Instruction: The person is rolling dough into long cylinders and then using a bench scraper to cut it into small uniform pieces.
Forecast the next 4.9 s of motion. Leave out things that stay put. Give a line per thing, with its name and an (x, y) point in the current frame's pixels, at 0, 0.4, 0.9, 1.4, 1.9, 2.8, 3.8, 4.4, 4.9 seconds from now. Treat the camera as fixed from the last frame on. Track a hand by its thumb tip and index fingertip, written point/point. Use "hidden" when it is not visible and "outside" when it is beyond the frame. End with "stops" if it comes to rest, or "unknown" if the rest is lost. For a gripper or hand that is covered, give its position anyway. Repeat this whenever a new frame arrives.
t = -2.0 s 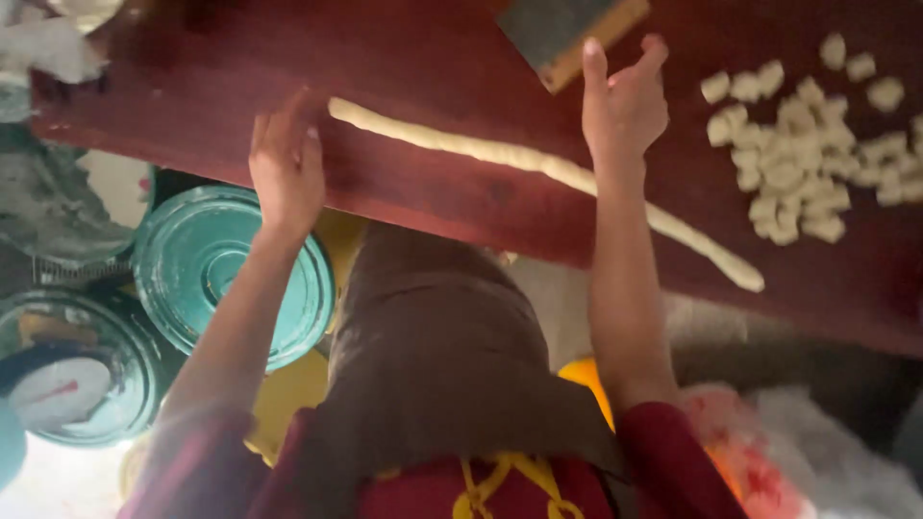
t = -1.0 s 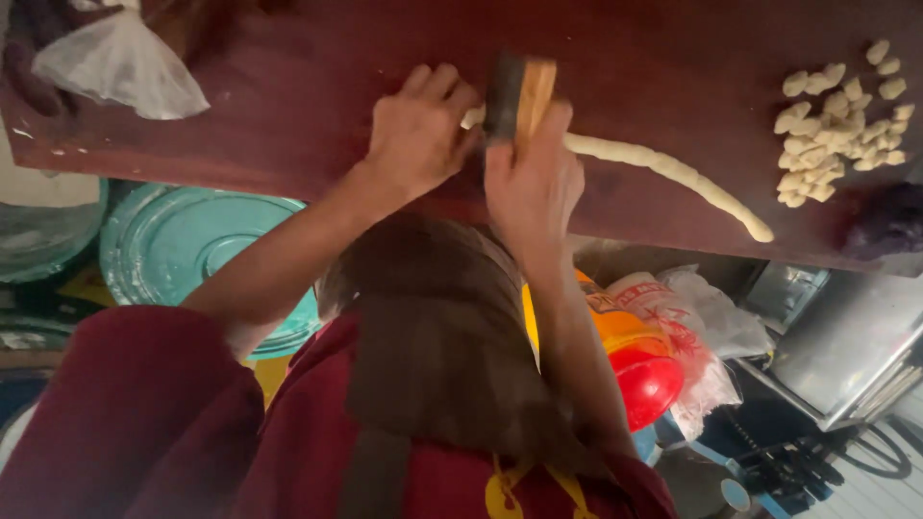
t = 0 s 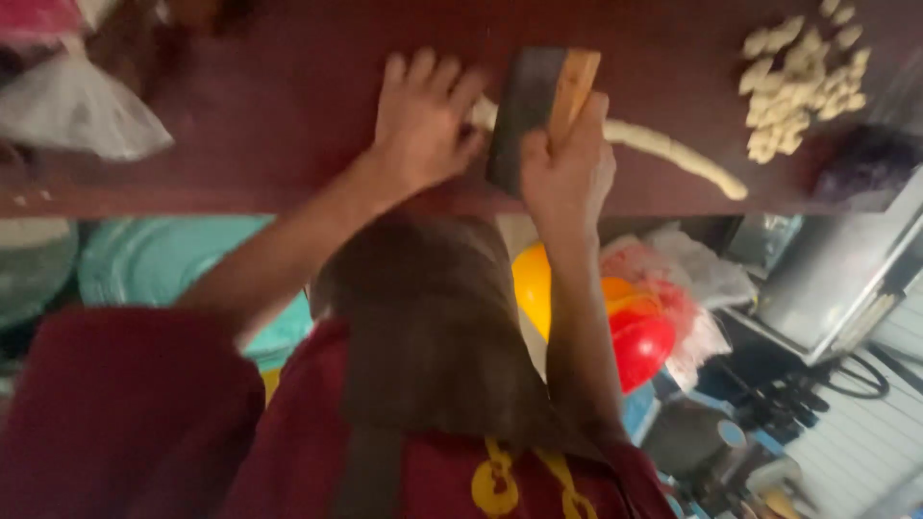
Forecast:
bench scraper with wooden handle: (542, 112) (601, 49) (561, 31) (567, 29) (563, 91) (640, 66) (640, 66) (640, 66) (583, 28)
rolled dough rope: (617, 133) (652, 164) (617, 135) (625, 141) (634, 147) (660, 179) (695, 217) (719, 185) (690, 178)
small handful of dough pieces: hidden hidden hidden hidden (402, 128) (466, 139) (720, 160) hidden hidden
left hand: (473, 137)/(481, 94) (473, 143)/(483, 110) (474, 136)/(476, 115) (489, 142)/(492, 110) (503, 130)/(505, 104) (478, 169)/(473, 145) (623, 215)/(655, 178) (633, 186)/(660, 152) (565, 169)/(579, 140)
right hand: (543, 131)/(576, 107) (575, 94)/(631, 45) (549, 56)/(587, 28) (554, 63)/(596, 35) (555, 108)/(602, 69) (505, 164)/(516, 136) (793, 158)/(771, 144) (673, 167)/(640, 147) (625, 36)/(663, 29)

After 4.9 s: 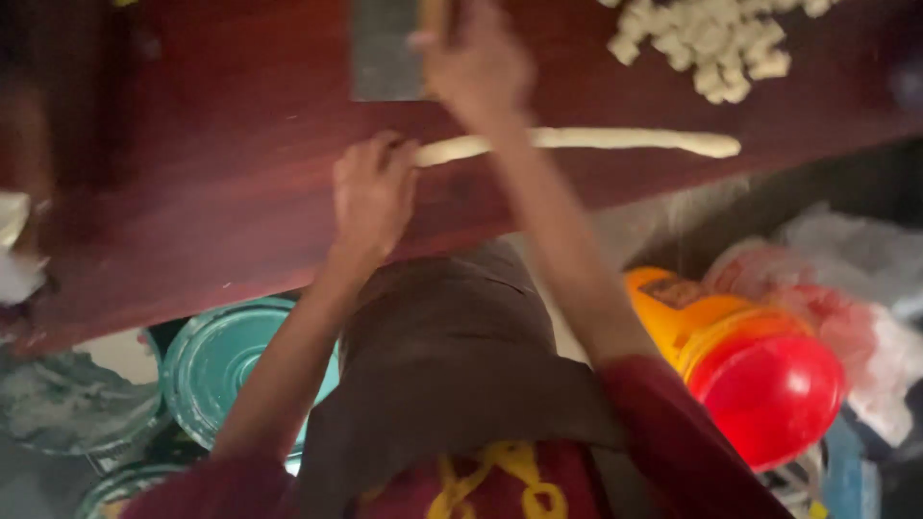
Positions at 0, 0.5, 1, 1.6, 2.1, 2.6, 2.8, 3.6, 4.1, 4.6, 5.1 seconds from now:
bench scraper with wooden handle: (399, 43) (568, 31) (524, 203) (347, 148) (348, 110) (379, 14) (398, 96) (407, 85) (437, 99) (450, 59) (432, 61)
rolled dough rope: (577, 137) (512, 133) (459, 173) (443, 137) (439, 105) (391, 126) (467, 89) (475, 92) (515, 106) (428, 133) (538, 111)
left hand: (419, 173)/(416, 142) (471, 121)/(431, 62) (342, 209)/(324, 167) (335, 165)/(321, 144) (338, 145)/(326, 106) (350, 160)/(344, 119) (377, 133)/(363, 99) (381, 121)/(372, 110) (404, 140)/(401, 112) (407, 160)/(399, 123) (419, 146)/(424, 128)
right hand: (427, 33)/(476, 11) outside (534, 224)/(549, 221) (366, 173)/(383, 153) (375, 142)/(399, 100) (394, 43)/outside (414, 123)/(439, 95) (417, 115)/(442, 83) (450, 129)/(479, 102) (457, 75)/(477, 41) (464, 42)/(489, 22)

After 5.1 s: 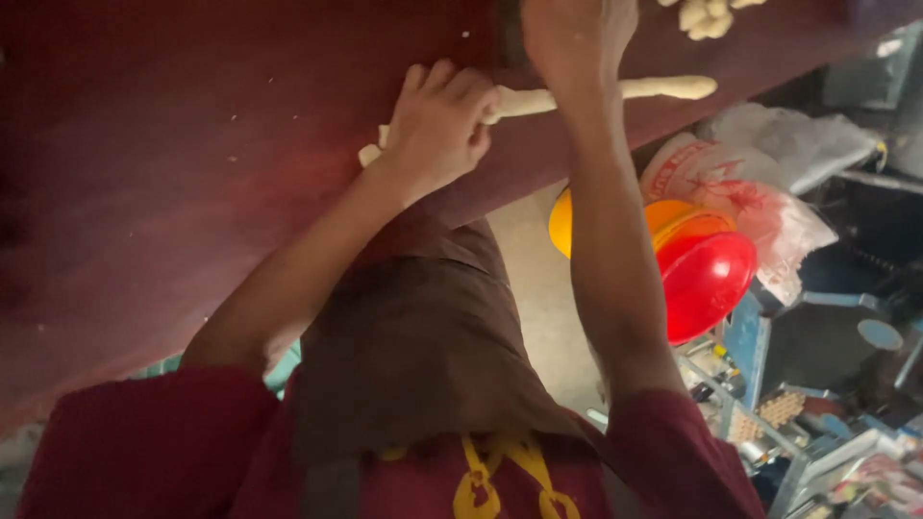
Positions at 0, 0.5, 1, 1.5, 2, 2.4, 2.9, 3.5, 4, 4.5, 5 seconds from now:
bench scraper with wooden handle: (511, 32) (542, 63) (554, 88) (608, 12) (554, 27) (585, 95) (563, 61) (617, 73) (598, 128) (584, 112) (617, 123)
rolled dough rope: (623, 88) (609, 86) (628, 92) (528, 102) (635, 91) (650, 102) (651, 108) (668, 97) (640, 106) (628, 104) (661, 107)
left hand: (480, 126)/(489, 108) (492, 119)/(493, 93) (497, 119)/(495, 78) (483, 129)/(485, 88) (501, 114)/(498, 93) (506, 126)/(511, 87) (491, 144)/(502, 111) (558, 105)/(566, 85) (546, 122)/(555, 88) (535, 121)/(551, 87) (545, 111)/(560, 74)
right hand: (549, 8)/outside (534, 99)/(568, 64) (551, 119)/(585, 90) (615, 30)/outside (545, 68)/(575, 47) (582, 123)/(623, 88) (567, 82)/(606, 46) (607, 106)/(646, 78) (586, 157)/(609, 148) (576, 148)/(607, 130) (610, 149)/(644, 125)

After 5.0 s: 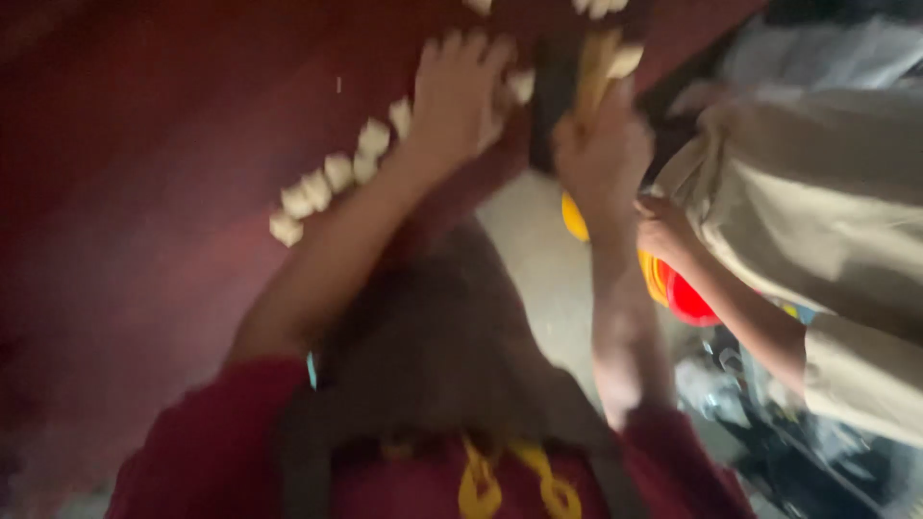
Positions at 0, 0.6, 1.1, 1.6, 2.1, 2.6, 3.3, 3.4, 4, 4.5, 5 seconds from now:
bench scraper with wooden handle: (573, 89) (570, 88) (553, 79) (556, 99) (554, 97) (555, 105) (574, 111) (531, 76) outside stops
rolled dough rope: (620, 62) (511, 118) (605, 58) (506, 98) (512, 86) (501, 90) (558, 79) (566, 78) (615, 69) stops
bunch of dough pieces: (342, 170) (342, 170) (342, 170) (342, 170) (342, 170) (342, 170) (342, 170) (342, 170) (394, 116) (439, 144) (493, 40)
left hand: (502, 95)/(506, 55) (470, 137)/(469, 112) (502, 97)/(504, 62) (492, 117)/(495, 74) (500, 92)/(503, 66) (475, 117)/(479, 68) (347, 102)/(345, 81) (223, 83)/(239, 83) (299, 189)/(288, 166) (413, 176)/(417, 124) (513, 47)/outside
right hand: (572, 118)/(602, 85) (562, 66)/(590, 36) (551, 106)/(586, 66) (555, 119)/(590, 85) (550, 123)/(583, 96) (549, 130)/(583, 89) (564, 134)/(579, 99) (529, 93)/(551, 81) (460, 69)/(463, 28) (490, 131)/(489, 111) (522, 45)/outside

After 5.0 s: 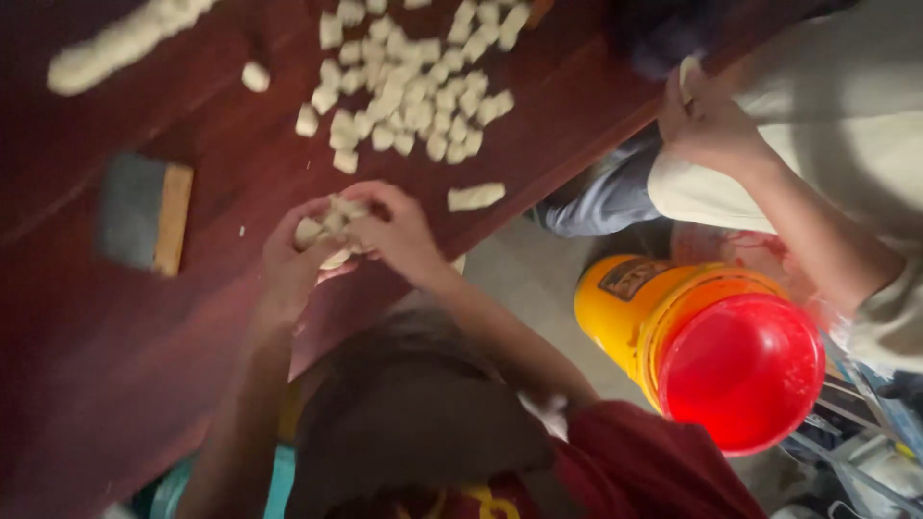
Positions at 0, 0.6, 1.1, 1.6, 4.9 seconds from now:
rolled dough rope: (476, 196) (486, 202) (380, 263) (287, 258) (310, 304)
left hand: (338, 236)/(332, 202) (266, 265)/(265, 248) (208, 306)/(201, 285) (201, 341)/(199, 326) outside
right hand: (354, 228)/(345, 195) (492, 218)/(477, 187) (369, 297)/(369, 250) (241, 304)/(247, 227) (609, 79)/(623, 35)

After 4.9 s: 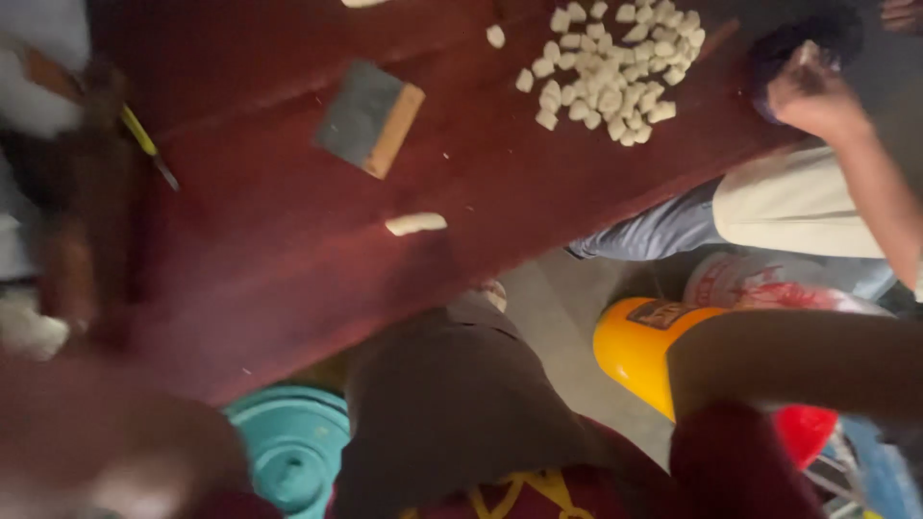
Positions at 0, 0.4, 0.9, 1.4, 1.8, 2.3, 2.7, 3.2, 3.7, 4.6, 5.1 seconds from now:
bench scraper with wooden handle: (369, 118) (330, 31) (458, 60) (504, 206) (523, 184) (500, 186) (448, 202) (356, 161) (248, 125) (279, 112) (303, 121)
rolled dough rope: (415, 223) (415, 223) (392, 200) (341, 172) (338, 169) (374, 167) (341, 165) (377, 178) (390, 185) (412, 175) (416, 181)
left hand: (31, 123)/(34, 98) (291, 220)/(292, 202) (432, 231)/(425, 172) (362, 195)/(353, 149) (344, 185)/(342, 156) (393, 167)/(363, 113) (316, 191)/(300, 155) (347, 192)/(328, 162) (353, 182)/(336, 164) (371, 178)/(357, 157) (385, 178)/(371, 156)
right hand: (766, 87)/(778, 63) (373, 84)/(426, 60) (522, 126)/(529, 120) (496, 211)/(503, 199) (494, 197)/(505, 188) (490, 217)/(491, 180) (481, 203)/(496, 189) (428, 197)/(445, 187) (374, 182)/(382, 165) (409, 164)/(421, 139) (407, 180)/(415, 151)

